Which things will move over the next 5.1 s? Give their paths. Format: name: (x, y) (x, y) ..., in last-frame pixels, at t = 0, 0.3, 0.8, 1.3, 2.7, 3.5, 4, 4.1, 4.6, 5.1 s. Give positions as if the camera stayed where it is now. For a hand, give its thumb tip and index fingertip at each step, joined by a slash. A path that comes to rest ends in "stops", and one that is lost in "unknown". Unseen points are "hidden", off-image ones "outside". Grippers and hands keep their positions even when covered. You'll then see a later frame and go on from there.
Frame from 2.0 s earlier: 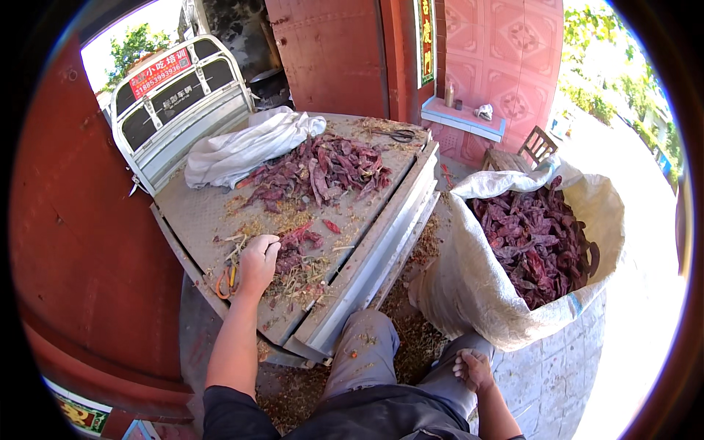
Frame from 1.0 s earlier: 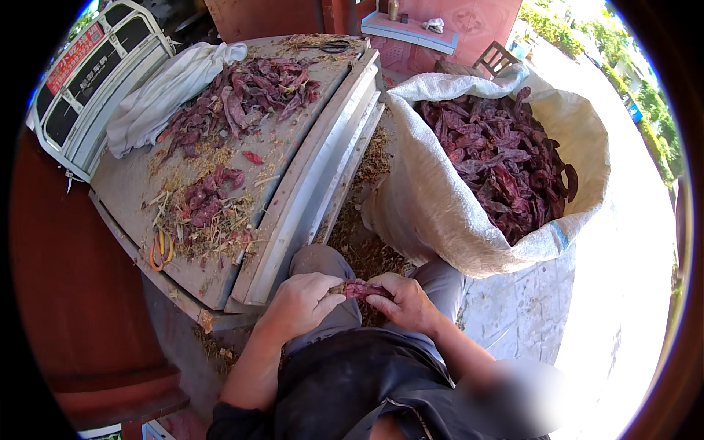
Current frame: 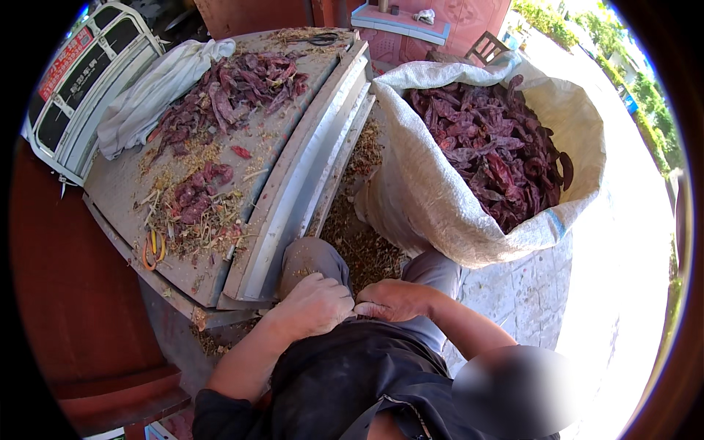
dried red chili pepper: (370, 297) (372, 288) (376, 275) (429, 296) hidden hidden hidden hidden hidden hidden
dried dark red chili pepper: hidden hidden hidden hidden (259, 227) (360, 280) (350, 298) (348, 296) (358, 281) hidden
left hand: (347, 314)/(339, 312) (346, 300)/(333, 303) (357, 294)/(346, 299) (331, 284)/(329, 275) (251, 236)/(249, 232) (340, 278)/(345, 273) (336, 263)/(332, 259) (331, 262)/(329, 257) (323, 250)/(327, 258) (311, 231)/(310, 239)
right hand: (357, 315)/(363, 310) (350, 295)/(360, 298) (373, 257)/(373, 275) (440, 258)/(426, 268) (375, 261)/(375, 258) (341, 297)/(346, 292) (337, 276)/(338, 294) (335, 274)/(336, 291) (340, 279)/(348, 294) (398, 280)/(409, 254)

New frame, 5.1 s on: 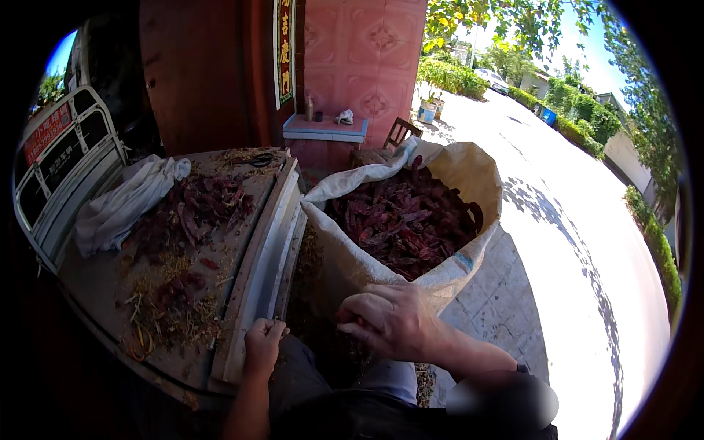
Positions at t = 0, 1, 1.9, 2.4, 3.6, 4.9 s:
dried dark red chili pepper: hidden hidden hidden hidden (158, 290) (324, 330)
left hand: (279, 323)/(279, 330) (428, 234)/(477, 242) (389, 289)/(383, 278) (231, 322)/(226, 315) (156, 291)/(152, 282) (271, 355)/(268, 349)
right hand: (341, 328)/(344, 309) (149, 286)/(154, 272) (136, 258)/(145, 242) (333, 352)/(336, 349) (385, 352)/(383, 358) (340, 336)/(330, 330)

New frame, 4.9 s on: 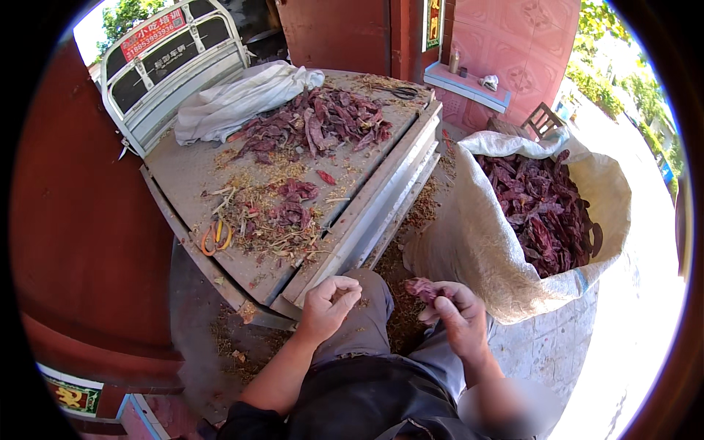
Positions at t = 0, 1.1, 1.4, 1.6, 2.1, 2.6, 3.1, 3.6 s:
small dried dark red chili pepper: hidden (242, 246) (287, 269) (353, 300) (382, 309) (385, 318) (388, 327) hidden
left hand: (353, 293)/(352, 286) (230, 238)/(232, 240) (276, 269)/(281, 268) (347, 307)/(341, 300) (368, 320)/(365, 314) (375, 326)/(363, 326) (374, 330)/(361, 340) (354, 299)/(351, 288)
right hand: (437, 302)/(428, 291) (441, 303)/(442, 295) (382, 320)/(381, 310) (363, 315)/(361, 310) (381, 311)/(380, 321) (376, 312)/(382, 326) (394, 311)/(400, 335) (559, 215)/(558, 219)

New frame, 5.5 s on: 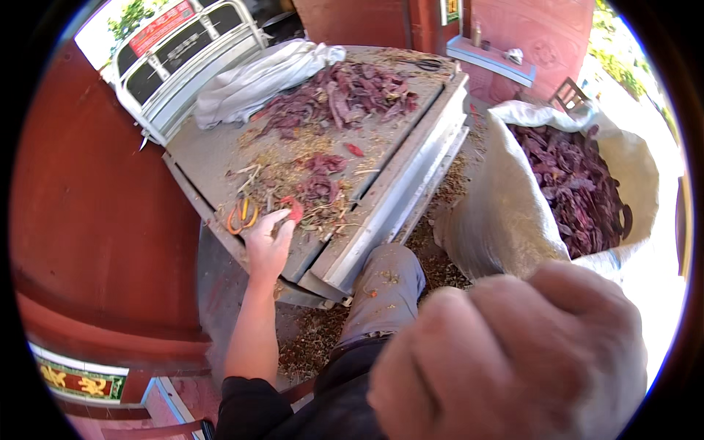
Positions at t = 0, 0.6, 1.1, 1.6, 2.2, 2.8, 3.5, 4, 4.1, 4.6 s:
bright red dried chili pepper: (294, 210) (416, 287) (425, 297) (435, 300) (432, 303) (450, 291) (450, 289) (549, 249) (593, 222) hidden
left hand: (296, 216)/(292, 205) (408, 296)/(409, 283) (411, 297)/(415, 293) (413, 302)/(419, 283) (409, 304)/(400, 304) (418, 300)/(406, 301) (409, 299)/(397, 290) (343, 225)/(340, 216) (323, 203)/(323, 191) (296, 209)/(299, 201)
right hand: (380, 426)/(397, 407) (415, 304)/(416, 278) (421, 311)/(426, 296) (431, 302)/(431, 299) (426, 305)/(429, 300) (451, 271)/(442, 292) (451, 287)/(436, 282) (544, 252)/(533, 243) (589, 225)/(581, 213) (585, 252)/(589, 234)

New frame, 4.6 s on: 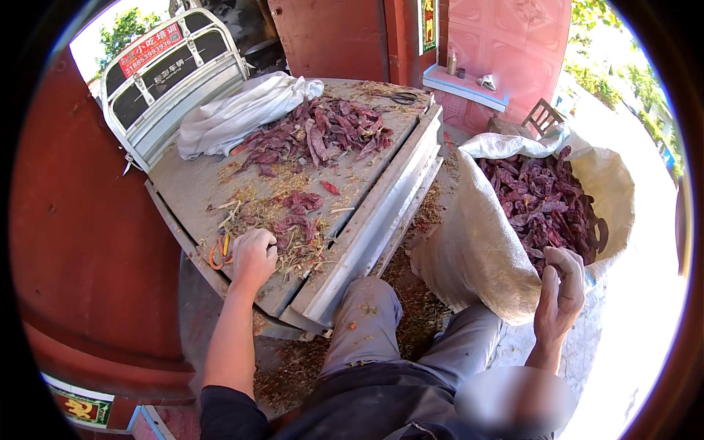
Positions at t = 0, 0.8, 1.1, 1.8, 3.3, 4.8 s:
dried dark red chili pepper: hidden (295, 251) (386, 305) (393, 308) (392, 313) hidden
left hand: (270, 249)/(272, 241) (288, 260)/(288, 248) (366, 309)/(370, 297) (377, 314)/(378, 300) (368, 299)/(372, 301) (277, 228)/(271, 220)
right hand: (549, 271)/(552, 254) (418, 315)/(418, 302) (377, 311)/(378, 291) (403, 311)/(393, 304) (403, 319)/(398, 303) (503, 283)/(507, 264)

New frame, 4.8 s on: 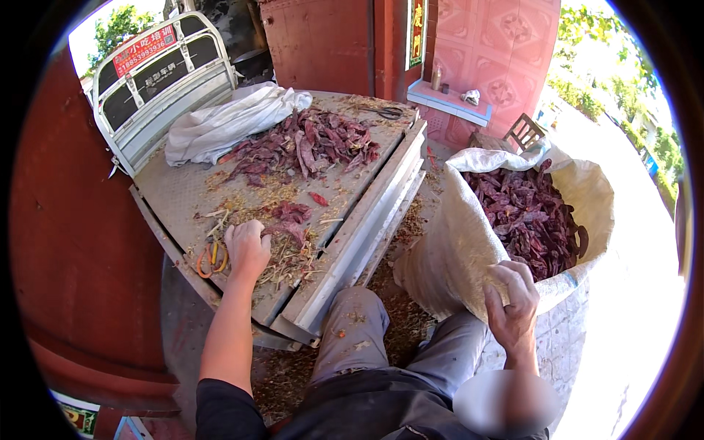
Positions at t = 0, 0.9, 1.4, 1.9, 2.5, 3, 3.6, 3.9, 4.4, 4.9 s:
pale purplish dried chili pepper: (286, 230) (394, 328) (398, 321) hidden hidden hidden hidden hidden hidden hidden
dried dark red chili pepper: hidden hidden hidden (296, 218) (306, 246) (388, 313) (386, 326) (386, 323) (384, 326) (385, 316)
left hand: (265, 238)/(260, 230) (380, 329)/(381, 312) (366, 315)/(368, 301) (288, 225)/(289, 211) (299, 251)/(294, 246) (364, 313)/(366, 300) (376, 322)/(377, 316) (373, 323)/(369, 322) (373, 331)/(370, 327) (366, 315)/(367, 318)
right hand: (489, 288)/(493, 270) (387, 321)/(375, 326) (400, 316)/(392, 323) (526, 252)/(496, 251) (400, 307)/(390, 308) (393, 314)/(381, 315) (394, 323)/(378, 333) (375, 338)/(373, 331) (379, 337)/(384, 329) (376, 329)/(378, 326)

